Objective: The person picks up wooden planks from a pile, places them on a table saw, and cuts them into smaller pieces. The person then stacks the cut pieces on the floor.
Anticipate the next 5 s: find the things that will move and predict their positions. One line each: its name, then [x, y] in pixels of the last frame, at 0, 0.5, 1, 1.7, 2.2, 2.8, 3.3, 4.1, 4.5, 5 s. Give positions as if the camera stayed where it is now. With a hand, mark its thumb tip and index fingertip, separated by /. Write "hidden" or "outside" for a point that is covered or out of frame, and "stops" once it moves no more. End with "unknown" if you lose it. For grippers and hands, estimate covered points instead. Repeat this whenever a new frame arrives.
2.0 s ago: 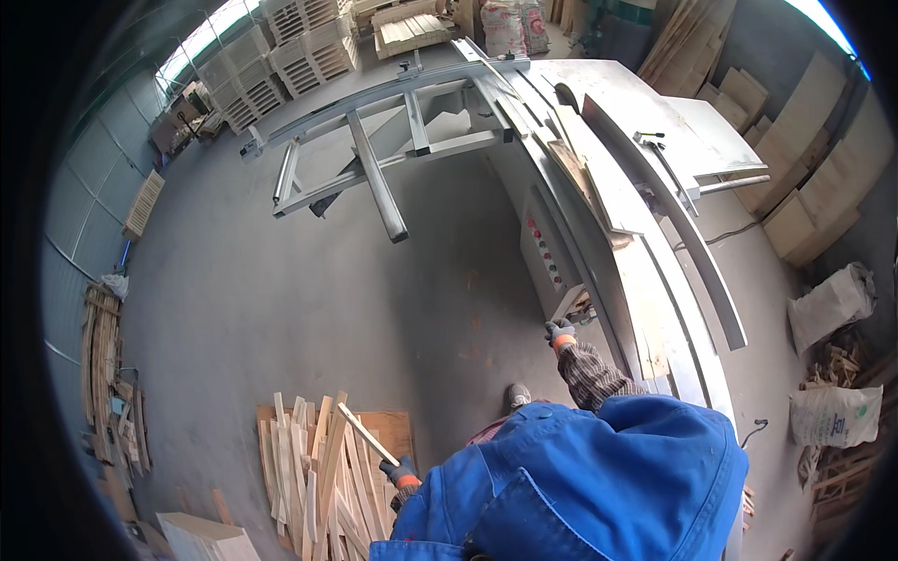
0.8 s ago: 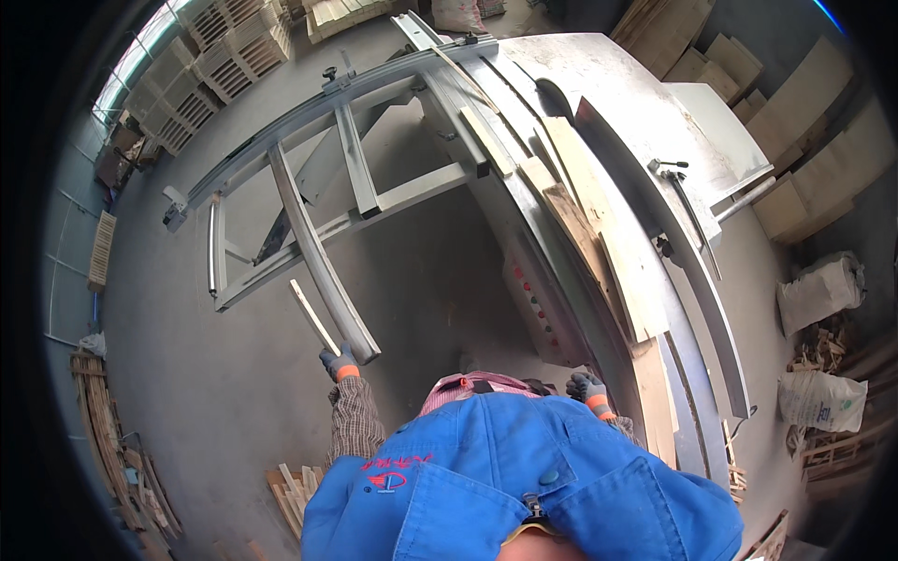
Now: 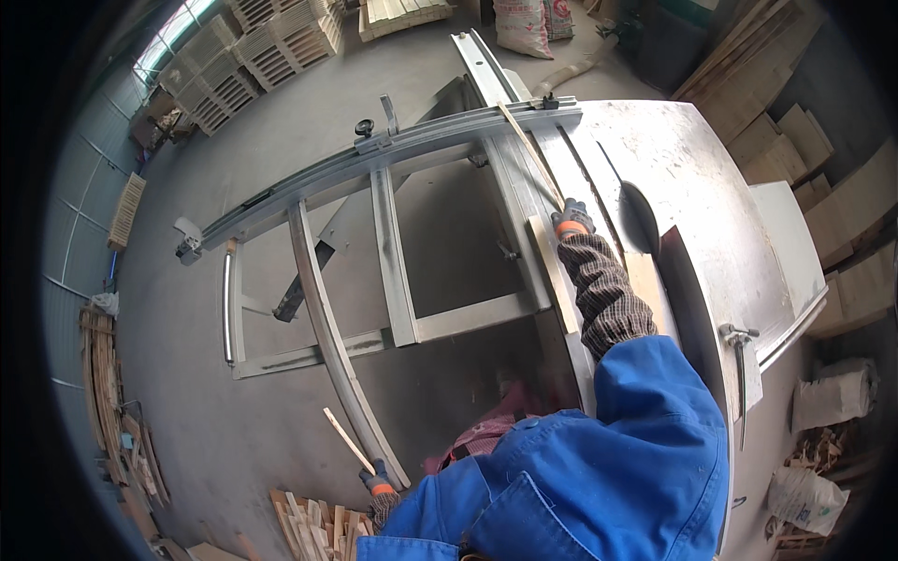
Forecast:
wooden push stick: [349, 442] [358, 438] [388, 403] [392, 440] [492, 518] [444, 531] [417, 546] [336, 442] [356, 398] [401, 391]
long thin wood strip: [532, 154] [520, 165] [619, 391] outside outside hidden hidden hidden hidden hidden
short wide wooden board: [666, 462] [666, 462] [666, 462] [666, 462] [666, 462] [666, 462] [666, 462] [666, 462] [662, 459] [690, 431]
metal sliding saw table with crosscut frame: [519, 231] [519, 231] [519, 231] [519, 231] [519, 231] [519, 231] [519, 231] [519, 231] [519, 231] [542, 235]
left hand: [379, 459]/[363, 465] [392, 453]/[376, 464] [399, 438]/[373, 437] [447, 457]/[428, 448] [525, 522]/[509, 510] [450, 555]/[429, 551] outside/[430, 560] [366, 467]/[358, 462] [383, 432]/[361, 422] [403, 432]/[379, 423]
right hand: [553, 216]/[570, 205] [568, 227]/[575, 222] [610, 418]/[608, 423] outside outside outside outside [622, 560]/[637, 552] [636, 499]/[665, 486] [685, 475]/[698, 458]

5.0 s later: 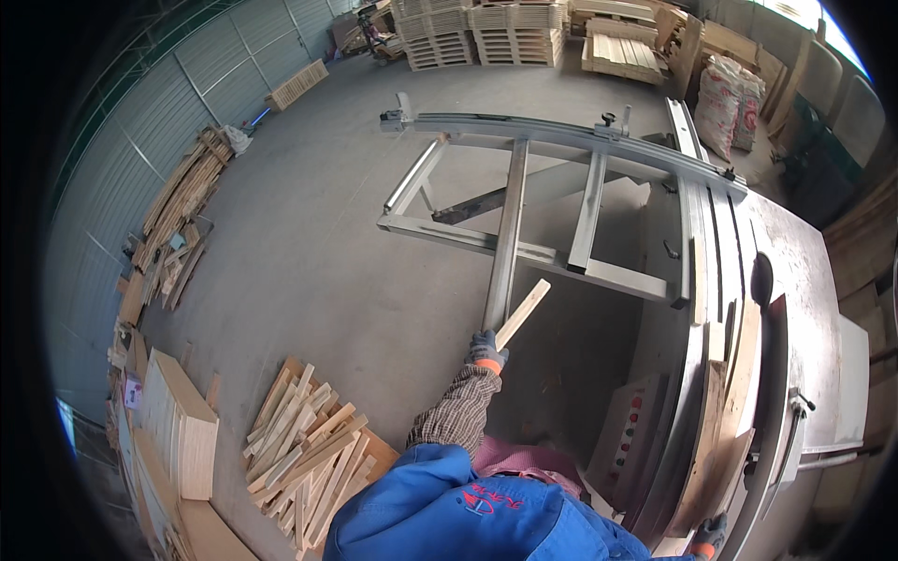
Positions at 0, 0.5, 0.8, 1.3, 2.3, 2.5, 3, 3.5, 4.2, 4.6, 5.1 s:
wooden push stick: [522, 314] [520, 315] [503, 320] [483, 366] [436, 350] [434, 346] [523, 248] [753, 275] [713, 231] [720, 243] [683, 227]
short wide wooden board: [730, 474] [736, 469] [735, 469] [714, 517] [779, 348] [771, 318] [764, 294] [758, 285] [770, 247] [761, 257] [743, 292]
metal sliding saw table with crosscut frame: [688, 245] [682, 243] [678, 248] [680, 289] [666, 254] [663, 256] [669, 265] [685, 242] stops
left hand: [500, 352]/[482, 333] [493, 352]/[477, 338] [488, 358]/[471, 342] [466, 401]/[449, 384] [444, 367]/[423, 356] [452, 355]/[432, 346] [518, 286]/[503, 279] [733, 296]/[728, 292] [705, 260]/[701, 259] [710, 270]/[706, 268] [676, 260]/[672, 263]
right hand: [707, 518]/[724, 507] [719, 509]/[734, 501] [720, 520]/[735, 512] [695, 559]/[711, 555] [788, 385]/[791, 383] [789, 349]/[786, 348] [778, 316]/[778, 320] [745, 320]/[756, 309] [778, 278]/[783, 273] [773, 297]/[779, 291] [770, 333]/[774, 324]

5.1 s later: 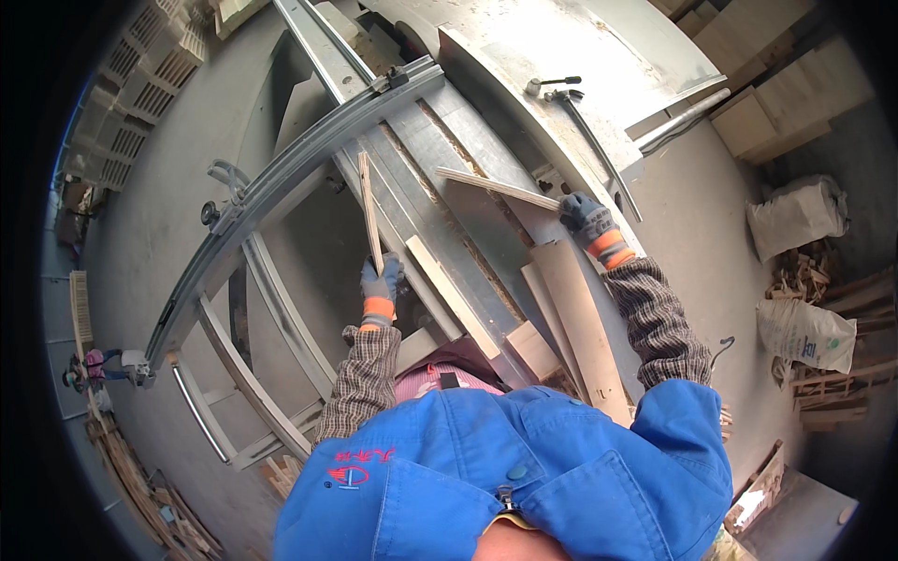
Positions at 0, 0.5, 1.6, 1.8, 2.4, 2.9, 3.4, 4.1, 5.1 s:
wooden push stick: [370, 210] [330, 251] [394, 208] [392, 208] [399, 204] [402, 198] [404, 191] [399, 188] [398, 182]
short wide wooden board: [498, 194] [511, 157] [500, 138] [496, 136] [491, 128] [483, 116] [482, 113] [475, 112] [453, 112]
metal sliding saw table with crosscut frame: [393, 236] [393, 236] [382, 230] [377, 228] [378, 225] [380, 220] [380, 212] [381, 207] [380, 202]
left hand: [392, 256]/[392, 256] [361, 287]/[359, 286] [404, 249]/[378, 247] [403, 249]/[376, 245] [405, 246]/[382, 244] [408, 239]/[387, 238] [407, 234]/[384, 232] [406, 228]/[380, 225] [403, 221]/[380, 219]
right hand: [563, 221]/[561, 207] [556, 204]/[558, 184] [508, 184]/[506, 168] [504, 186]/[507, 165] [503, 175]/[501, 154] [496, 160]/[494, 144] [488, 152]/[491, 137] [484, 148]/[483, 139] [463, 142]/[469, 141]

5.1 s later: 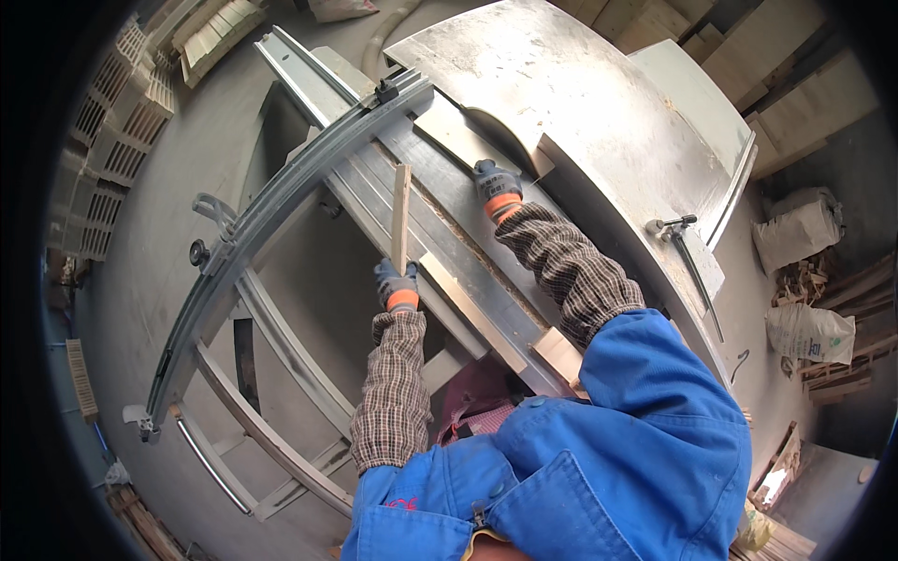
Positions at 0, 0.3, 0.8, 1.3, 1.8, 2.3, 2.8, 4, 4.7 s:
wooden push stick: [401, 219] [400, 220] [367, 266] [384, 328] [469, 322] [462, 324] [478, 329] [493, 306] [457, 337]
short wide wooden board: [463, 137] [457, 199] [460, 216] stops
metal sliding saw table with crosscut frame: [384, 250] [384, 252] [409, 276] stops
left hand: [411, 264]/[384, 262] [412, 265]/[385, 261] [398, 309]/[398, 307] [410, 369]/[406, 366] [491, 358]/[479, 361] [477, 365]/[466, 371] [491, 368]/[482, 370] [496, 352]/[483, 357] [492, 360]/[491, 365]
right hand: [474, 172]/[482, 170] [486, 230]/[482, 224] [656, 340]/[657, 330] [674, 351]/[674, 346] [718, 341]/[704, 341] [711, 335]/[706, 339] [655, 331]/[652, 335] [723, 307]/[719, 305] [504, 276]/[510, 242]

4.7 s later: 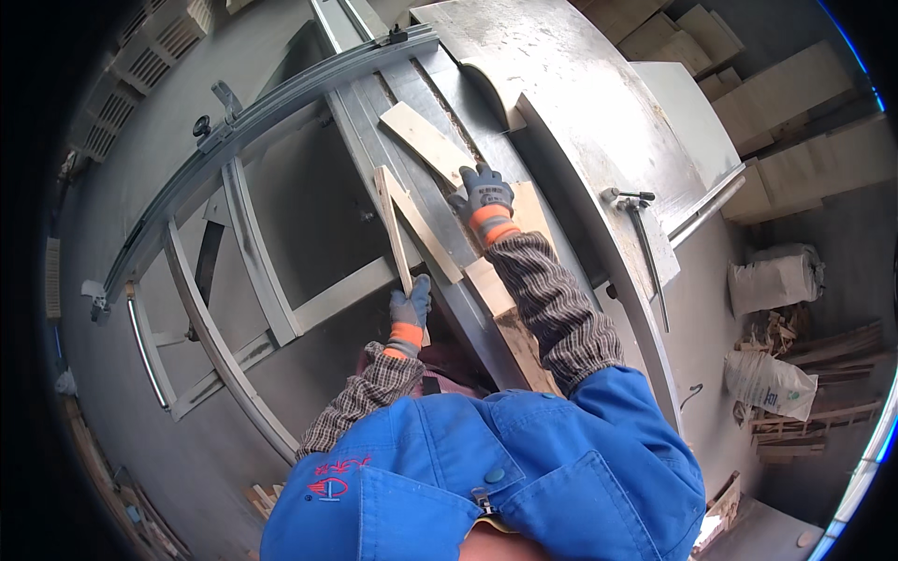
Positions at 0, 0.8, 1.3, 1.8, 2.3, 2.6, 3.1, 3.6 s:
wooden push stick: [397, 245] [386, 274] [450, 307] [462, 268] [532, 221] [529, 206] [516, 180] [511, 175]
short wide wooden board: [428, 144] [509, 218] [494, 259] [577, 258] [558, 215] [549, 196] [534, 170] [536, 165]
left hand: [424, 275]/[423, 283] [414, 310]/[416, 312] [470, 332]/[460, 336] [484, 307]/[485, 307] [552, 251]/[548, 251] [552, 229]/[549, 234] [541, 204]/[536, 210] [537, 193]/[522, 202]
right hand: [454, 202]/[466, 174] [551, 263]/[551, 240] [542, 302]/[540, 279] [583, 306]/[598, 290] [572, 265]/[581, 249] [562, 246]/[572, 230] [547, 219]/[556, 203] [558, 207]/[553, 197]

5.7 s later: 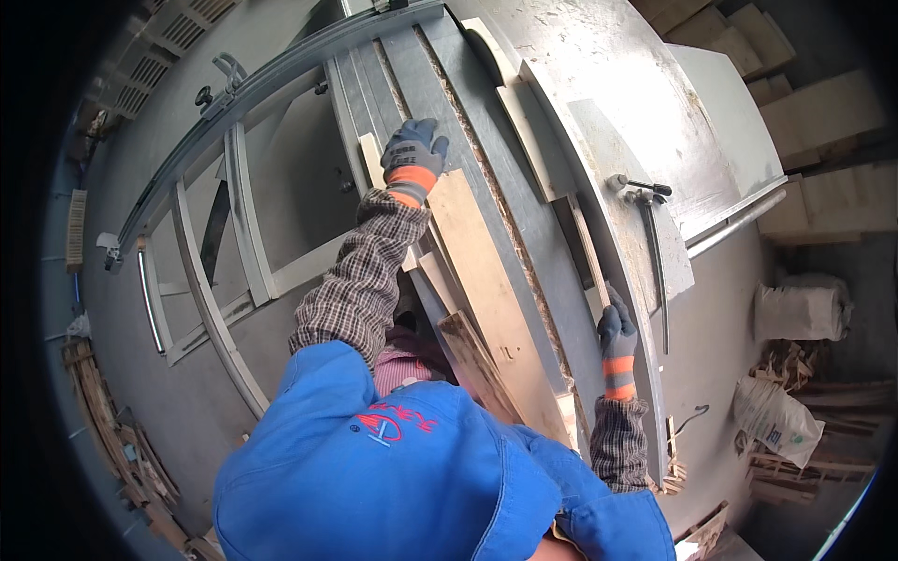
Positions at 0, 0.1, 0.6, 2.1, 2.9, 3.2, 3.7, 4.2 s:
wooden push stick: [588, 255] [588, 253] [591, 251] [588, 240] [583, 235] [574, 217] [565, 194] [555, 173]
short wide wooden board: [539, 140] [536, 140] [536, 140] [532, 131] [532, 130] [524, 114] [512, 100] [504, 84]
wooden push stick: [379, 175] [384, 201] [391, 150] [471, 126] [474, 120] [468, 106] [462, 88] [456, 72]
left hand: [452, 148]/[436, 129] [403, 202]/[370, 173] [383, 202]/[376, 183] [449, 160]/[443, 135] [451, 145]/[447, 133] [446, 135]/[445, 116] [444, 109]/[443, 102] [443, 91]/[439, 91]
right hand: [608, 308]/[606, 292] [608, 306]/[606, 290] [612, 301]/[610, 285] [610, 293]/[608, 278] [603, 278]/[601, 264] [594, 261]/[592, 247] [583, 237]/[583, 221] [573, 212]/[572, 198]

